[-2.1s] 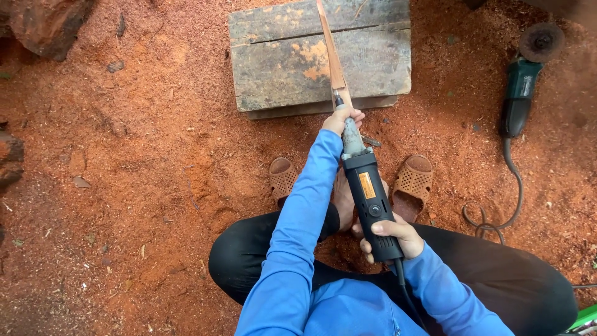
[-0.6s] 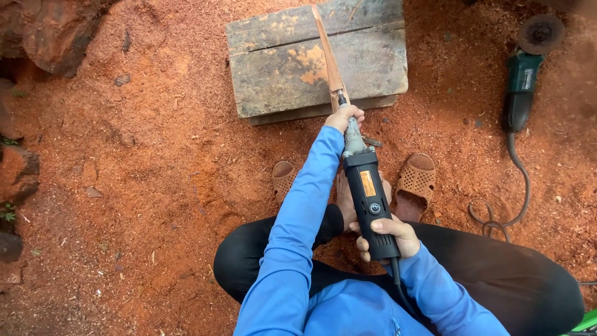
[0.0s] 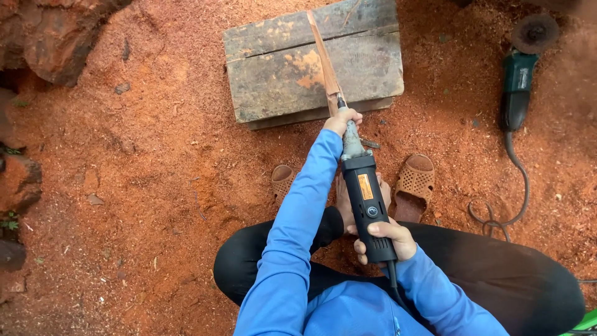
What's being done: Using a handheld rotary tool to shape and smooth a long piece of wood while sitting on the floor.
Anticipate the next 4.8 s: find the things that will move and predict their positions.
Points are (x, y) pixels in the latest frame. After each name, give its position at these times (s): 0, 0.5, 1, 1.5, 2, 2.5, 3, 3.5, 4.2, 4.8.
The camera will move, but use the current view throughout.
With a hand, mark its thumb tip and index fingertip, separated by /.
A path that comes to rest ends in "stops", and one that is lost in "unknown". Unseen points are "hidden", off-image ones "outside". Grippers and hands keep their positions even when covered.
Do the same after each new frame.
black and grey rotary die grinder: (363, 183) (361, 181) (361, 180) (362, 180) (361, 178) (360, 179) (359, 180) (358, 182) (356, 182) (346, 169)
left hand: (358, 115)/(357, 117) (357, 115)/(355, 116) (359, 114)/(358, 114) (361, 114)/(360, 115) (358, 112)/(360, 113) (358, 114)/(358, 114) (357, 114)/(354, 115) (355, 113)/(355, 114) (354, 114)/(355, 115) (338, 111)/(341, 109)
right hand: (371, 227)/(358, 214) (370, 224)/(357, 208) (371, 224)/(358, 209) (369, 223)/(359, 210) (369, 221)/(359, 205) (367, 220)/(358, 206) (365, 223)/(359, 210) (365, 226)/(358, 212) (362, 226)/(354, 210) (352, 216)/(336, 217)

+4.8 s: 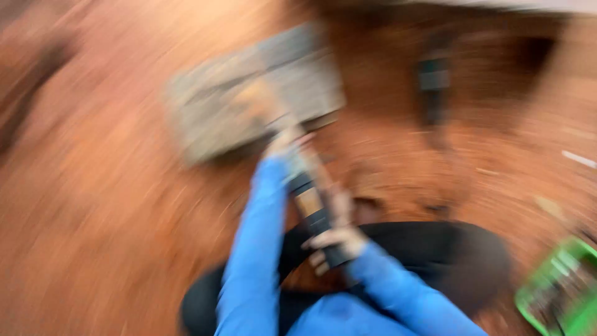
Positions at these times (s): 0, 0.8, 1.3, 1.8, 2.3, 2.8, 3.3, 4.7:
black and grey rotary die grinder: (306, 196) (282, 193) (327, 217) (384, 206) (388, 199) (393, 203) (390, 209) (389, 202)
small wedge-shaped wood offcut: hidden hidden hidden (237, 94) (260, 112) (242, 176) (231, 168) (77, 155)
left hand: (287, 145)/(290, 141) (255, 143)/(257, 144) (316, 158)/(320, 151) (241, 75)/(224, 88) (234, 85)/(240, 94) (212, 148)/(214, 148) (190, 164)/(193, 159) (132, 228)/(139, 203)
right hand: (318, 240)/(306, 245) (303, 235)/(298, 226) (339, 256)/(330, 256) (381, 265)/(360, 246) (385, 254)/(363, 239) (390, 256)/(365, 241) (393, 263)/(366, 249) (393, 252)/(367, 244)

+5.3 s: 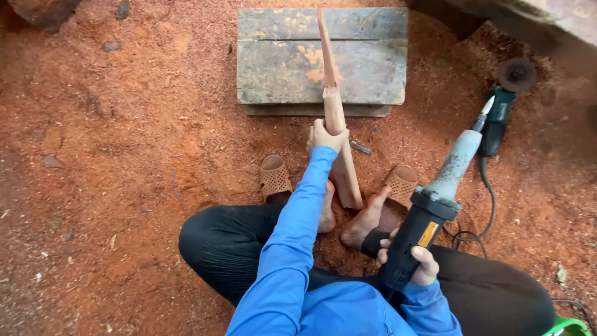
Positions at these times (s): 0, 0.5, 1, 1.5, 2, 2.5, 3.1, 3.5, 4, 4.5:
black and grey rotary die grinder: (436, 203) (426, 201) (422, 199) (413, 199) (385, 196) (375, 198) (368, 192) (368, 192) (372, 192) (376, 192)
long tapered piece of wood: (334, 107) (343, 104) (338, 105) (335, 107) (373, 106) stops
left hand: (346, 131)/(327, 125) (338, 131)/(342, 118) (330, 119)/(344, 118) (333, 120)/(335, 116) (338, 130)/(337, 138) (396, 143)/(388, 144) (389, 131)/(377, 139) (384, 136)/(379, 138) (389, 136)/(382, 138) (388, 132)/(381, 136)
right hand: (418, 249)/(393, 232) (411, 248)/(387, 231) (406, 249)/(386, 229) (401, 247)/(381, 230) (383, 242)/(366, 233) (364, 255)/(366, 237) (364, 245)/(364, 228) (367, 241)/(365, 228) (369, 241)/(371, 229) (372, 242)/(374, 226)

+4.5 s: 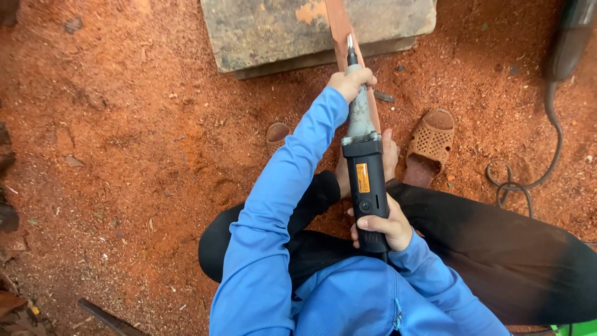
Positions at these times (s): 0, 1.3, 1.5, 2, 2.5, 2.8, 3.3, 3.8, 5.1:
left hand: (374, 77)/(367, 83) (362, 79)/(363, 84) (359, 81)/(362, 87) (361, 78)/(370, 79) (358, 80)/(370, 74) (358, 81)/(358, 91) (352, 74)/(358, 77) (360, 74)/(363, 80) (364, 77)/(370, 75)
right hand: (360, 222)/(362, 202) (368, 227)/(362, 190) (367, 227)/(360, 190) (369, 223)/(361, 184) (368, 224)/(362, 183) (367, 223)/(361, 181) (367, 219)/(362, 179) (366, 223)/(360, 184) (370, 225)/(362, 186)

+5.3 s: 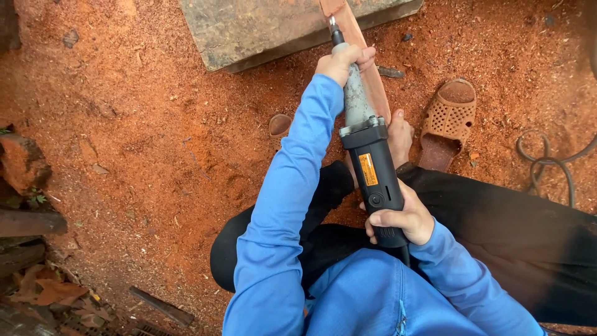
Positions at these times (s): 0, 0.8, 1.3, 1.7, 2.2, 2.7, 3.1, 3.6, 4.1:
black and grey rotary die grinder: (366, 145) (365, 145) (364, 144) (362, 144) (362, 143) (364, 143) (368, 151) (370, 135) (374, 134)
left hand: (358, 57)/(366, 52) (362, 56)/(369, 53) (361, 56)/(366, 54) (357, 55)/(362, 53) (358, 57)/(363, 55) (361, 57)/(368, 56) (384, 69)/(364, 68) (379, 58)/(360, 59) (377, 53)/(367, 56)
right hand: (378, 221)/(366, 179) (375, 221)/(365, 180) (372, 221)/(365, 183) (372, 220)/(364, 181) (370, 219)/(364, 185) (371, 220)/(364, 184) (367, 225)/(370, 202) (377, 206)/(379, 193) (382, 205)/(384, 192)

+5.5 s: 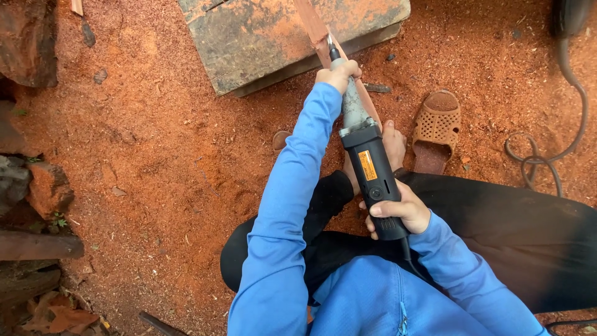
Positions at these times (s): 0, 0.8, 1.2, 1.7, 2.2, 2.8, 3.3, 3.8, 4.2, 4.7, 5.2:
black and grey rotary die grinder: (364, 146) (360, 148) (377, 167) (425, 167) (427, 166) (423, 166) (385, 160) (410, 101) (412, 36) (405, 36) (404, 33)
long tapered piece of wood: (328, 54) (328, 54) (328, 54) (314, 58) (309, 54) (310, 46) (301, 61) stops
left hand: (354, 73)/(352, 78) (356, 75)/(348, 79) (381, 88)/(365, 88) (330, 84)/(317, 80) (341, 69)/(310, 71) (337, 72)/(313, 70) (339, 95)/(374, 84) (329, 35)/(347, 37) (336, 9)/outside (332, 10)/outside (333, 4)/outside
right hand: (378, 211)/(365, 182) (370, 211)/(372, 196) (393, 217)/(381, 206) (426, 227)/(394, 208) (431, 228)/(398, 207) (429, 228)/(398, 208) (406, 210)/(391, 201) (496, 187)/(476, 96) (506, 85)/outside (490, 83)/outside (489, 85)/outside

